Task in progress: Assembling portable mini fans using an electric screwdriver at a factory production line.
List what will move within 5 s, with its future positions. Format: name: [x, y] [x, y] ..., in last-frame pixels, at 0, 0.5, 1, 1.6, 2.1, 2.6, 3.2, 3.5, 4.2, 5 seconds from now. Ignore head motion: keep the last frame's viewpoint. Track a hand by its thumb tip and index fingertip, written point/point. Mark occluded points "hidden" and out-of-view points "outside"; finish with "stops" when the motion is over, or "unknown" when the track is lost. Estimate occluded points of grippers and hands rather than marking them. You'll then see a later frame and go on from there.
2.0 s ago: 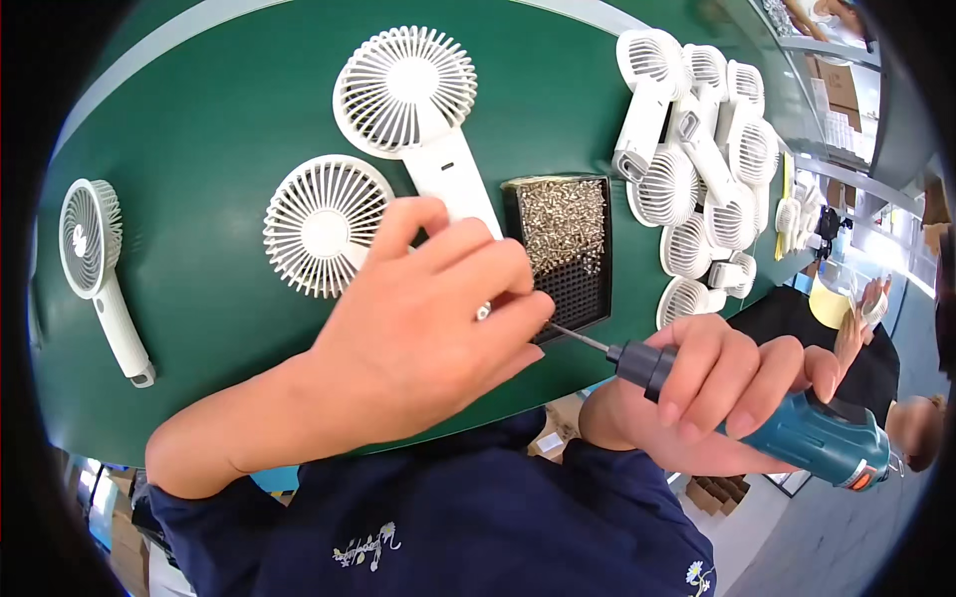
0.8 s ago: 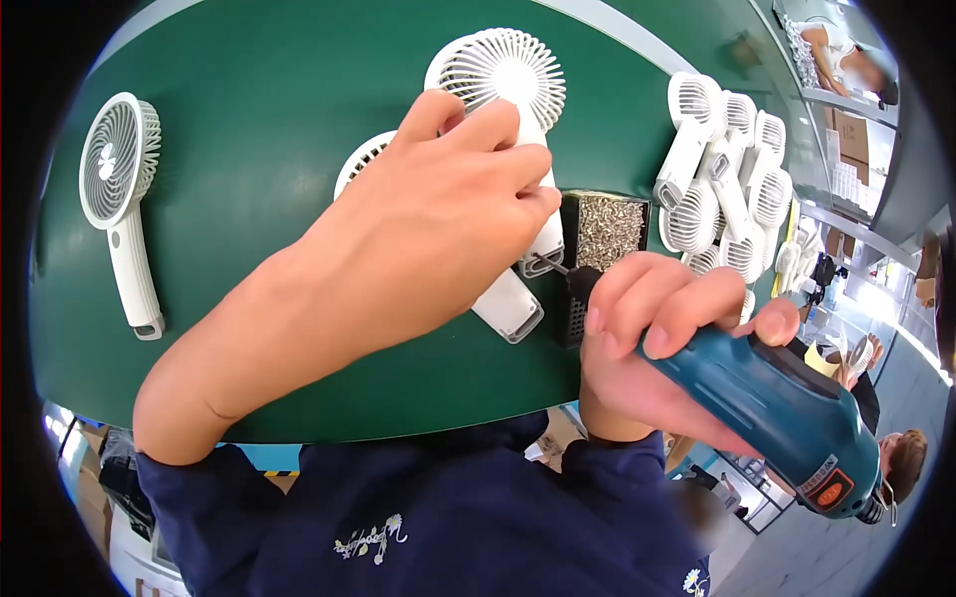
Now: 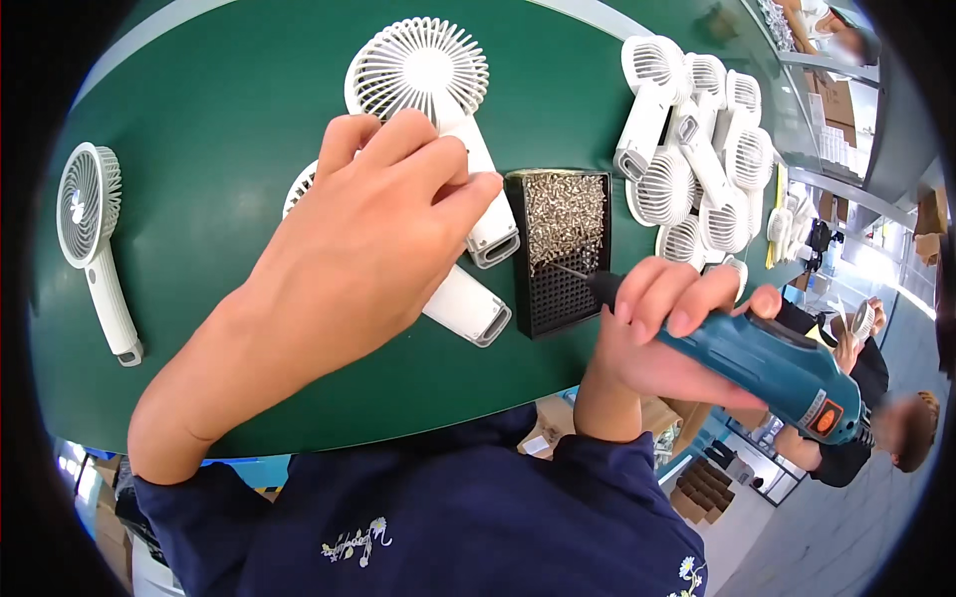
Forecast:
teal electric screwdriver: [732, 351] [737, 356] [748, 393] [753, 408] [732, 354] [725, 395] [700, 446] [701, 440] [701, 431] [714, 426]
left hand: [434, 240]/[483, 190] [486, 305]/[504, 280] [500, 315]/[515, 293] [515, 334]/[524, 322] [515, 352]/[529, 332] [500, 371]/[537, 330] [422, 315]/[455, 278] [425, 315]/[458, 279] stops
right hand: [770, 416]/[781, 298] [772, 427]/[784, 302] [788, 460]/[819, 353] [803, 453]/[828, 360] [801, 377]/[789, 310] [783, 438]/[785, 352] [720, 502]/[737, 403] [720, 497]/[735, 390] [726, 493]/[742, 372] [751, 480]/[774, 384]

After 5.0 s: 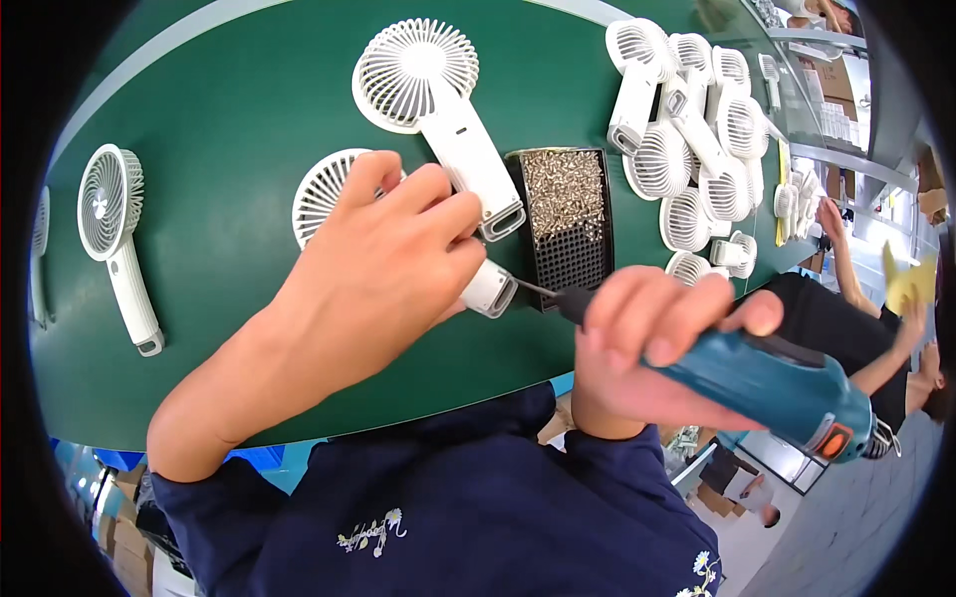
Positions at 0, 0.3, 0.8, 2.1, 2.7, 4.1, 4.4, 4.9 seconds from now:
teal electric screwdriver: [724, 373] [694, 329] [741, 371] [649, 474] [748, 405] [642, 333] [650, 340] [664, 344]
white handheld mini fan: [447, 122] [447, 122] [447, 122] [447, 122] [447, 122] [805, 71] [768, 97] [760, 121]
white handheld mini fan: [400, 231] [381, 238] [377, 244] [381, 248] [366, 230] [781, 92] [745, 115] [738, 160]
left hand: [437, 296]/[463, 255] [430, 300]/[426, 273] [473, 322]/[491, 287] [407, 292]/[429, 271] [396, 269]/[424, 235] [774, 100]/[784, 96] [736, 125]/[748, 123] [737, 176]/[745, 169]
right hand: [771, 433]/[779, 319] [730, 403]/[709, 255] [798, 426]/[822, 323] [684, 495]/[646, 421] [763, 440]/[760, 367] [643, 356]/[629, 315] [651, 358]/[631, 315] [667, 360]/[657, 321]

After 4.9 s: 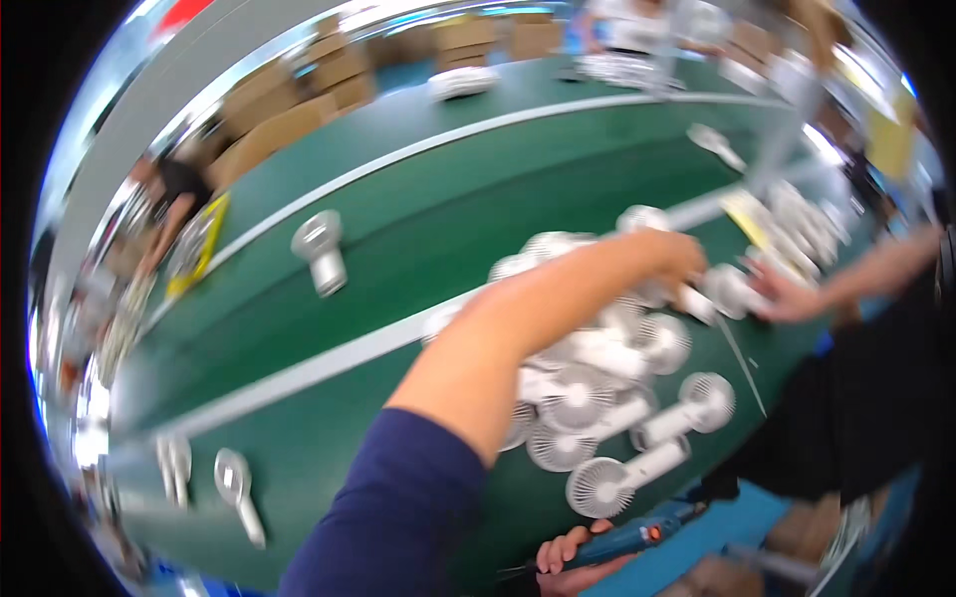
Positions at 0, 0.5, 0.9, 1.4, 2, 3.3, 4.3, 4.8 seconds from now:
teal electric screwdriver: [620, 540] [574, 550] [601, 525] [615, 519] [632, 512] [520, 553] [439, 570] [409, 582]
white handheld mini fan: [657, 234] [637, 266] hidden hidden hidden hidden hidden hidden
white handheld mini fan: [243, 498] [243, 498] [243, 498] [248, 499] [243, 493] [340, 491] stops
white handheld mini fan: [323, 251] [347, 250] [304, 446] [273, 491] [273, 491] [383, 473] stops
left hand: [683, 307]/[697, 284] [351, 267]/[333, 259] [311, 467]/[314, 468] [275, 508]/[251, 498] [264, 506]/[237, 500] [424, 531]/[410, 483] [426, 537]/[417, 530] [411, 540]/[402, 503]
right hand: [633, 552]/[600, 524] [669, 539]/[625, 509] [680, 514]/[638, 484] [686, 479]/[657, 463] [665, 508]/[623, 488] outside/[504, 515] outside/[419, 536] outside/[383, 549]

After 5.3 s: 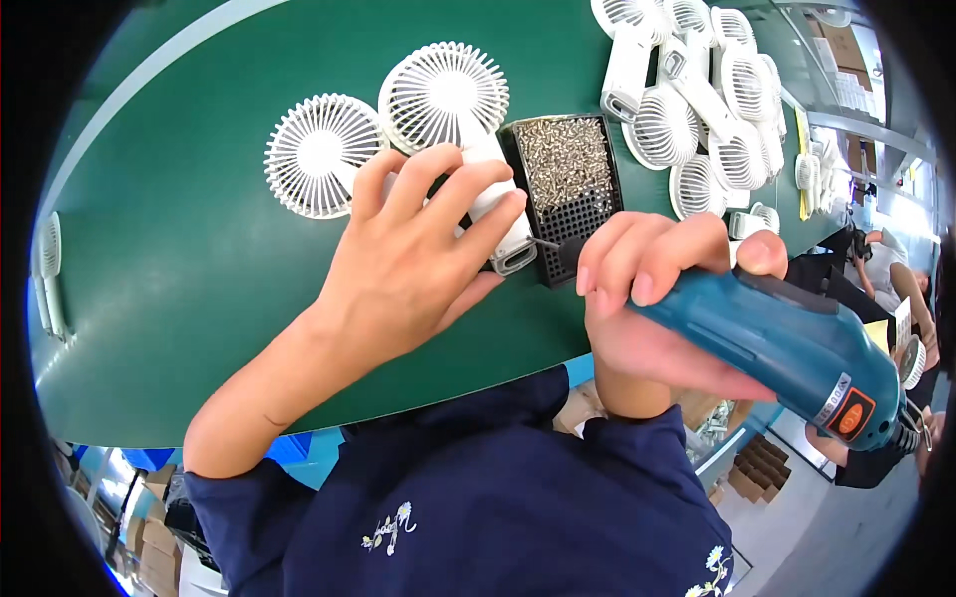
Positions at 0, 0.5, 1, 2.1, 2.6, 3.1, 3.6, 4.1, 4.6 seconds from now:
teal electric screwdriver: [747, 331] [763, 312] [765, 309] [767, 338] [767, 338] [763, 335] [721, 373] [724, 372] [765, 292]
left hand: [472, 279]/[513, 204] [474, 277]/[511, 206] [490, 281]/[524, 219] [510, 299]/[528, 287] [507, 302]/[528, 287] [513, 327]/[545, 281] [466, 282]/[510, 215] [471, 277]/[513, 211] [489, 293]/[536, 217]
right hand: [783, 411]/[768, 251] [804, 390]/[813, 245] [807, 383]/[815, 238] [826, 399]/[822, 276] [830, 391]/[823, 269] [828, 382]/[821, 273] [749, 468]/[766, 302] [758, 446]/[739, 291] [796, 364]/[799, 229]

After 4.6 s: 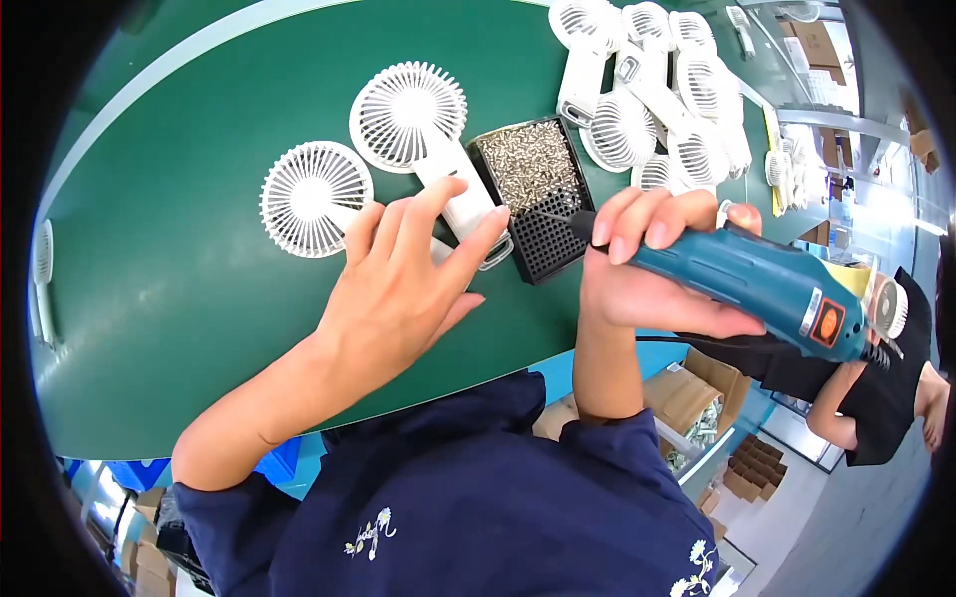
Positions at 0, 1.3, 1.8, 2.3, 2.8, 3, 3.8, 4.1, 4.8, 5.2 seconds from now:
teal electric screwdriver: [724, 276] [732, 334] [686, 355] [674, 335] [674, 337] [612, 372] [679, 389] [647, 330] [728, 390] [737, 370]
white handheld mini fan: [358, 225] [358, 225] [366, 228] [364, 226] [343, 224] [339, 227] [343, 242] stops
white handheld mini fan: [436, 160] [436, 160] [436, 160] [436, 160] [436, 160] [436, 160] [405, 120] [392, 124] stops
left hand: [457, 299]/[495, 222] [478, 320]/[481, 305] [420, 298]/[437, 237] [422, 296]/[438, 237] [398, 291]/[413, 236] [401, 287]/[412, 234] [412, 168]/[440, 123] [404, 175]/[431, 125] [434, 360]/[422, 340] [453, 364]/[435, 343]
right hand: [767, 346]/[751, 209] [798, 389]/[777, 267] [744, 438]/[710, 272] [733, 424]/[684, 251] [732, 417]/[721, 265] [649, 455]/[614, 278] [714, 463]/[733, 332] [675, 406]/[634, 246] [747, 413]/[718, 333] [787, 393]/[773, 318]

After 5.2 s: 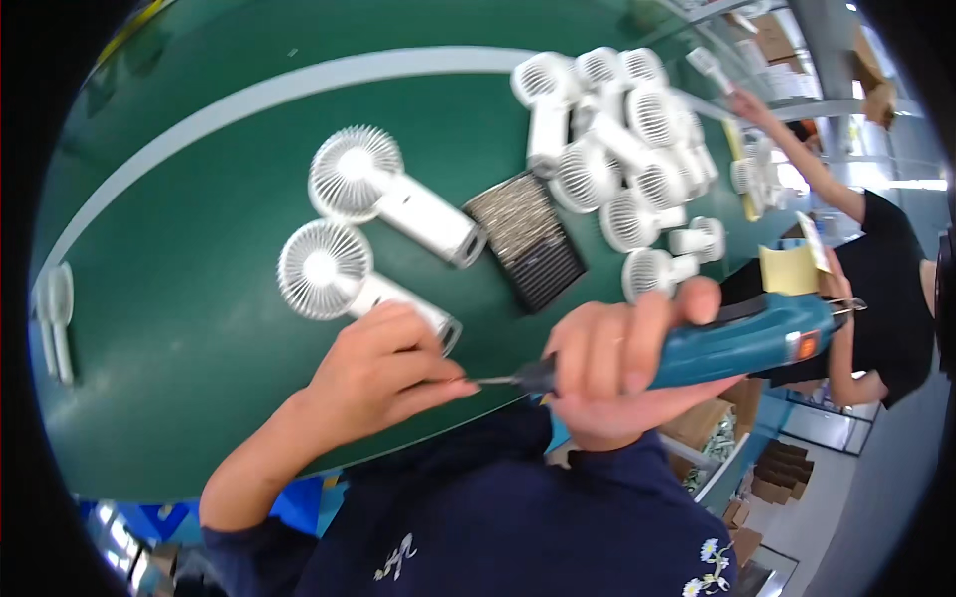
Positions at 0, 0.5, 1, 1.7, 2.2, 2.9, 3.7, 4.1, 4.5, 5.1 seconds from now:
teal electric screwdriver: [695, 351] [666, 385] [578, 428] [624, 423] [647, 364] [602, 347] [658, 335] [628, 336] stops
white handheld mini fan: [366, 294] [366, 294] [354, 297] [355, 292] [348, 281] [653, 106] [693, 153] [746, 148] hidden hidden
white handheld mini fan: [394, 199] [394, 199] [394, 199] [394, 199] [398, 206] [669, 54] [696, 116] [766, 148] hidden hidden
white handheld mini fan: [61, 321] [61, 321] [61, 321] [61, 321] [61, 321] [61, 321] [61, 321] [61, 321] [69, 297] [175, 275]
left hand: [461, 393]/[444, 375] [447, 402]/[447, 354] [395, 340]/[406, 305] [392, 333]/[403, 309] [368, 313]/[379, 262] [556, 124]/[590, 67] [691, 173]/[699, 168] [554, 33]/[564, 0] [86, 334]/[60, 336] [190, 298]/[156, 282]
right hand: [752, 362]/[709, 299] [721, 395]/[666, 347] [588, 426]/[577, 385] [681, 473]/[631, 376] [662, 390]/[601, 347] [617, 369]/[575, 335] [622, 327]/[567, 317] [643, 346]/[612, 318] [660, 346]/[618, 310] [655, 341]/[612, 309]

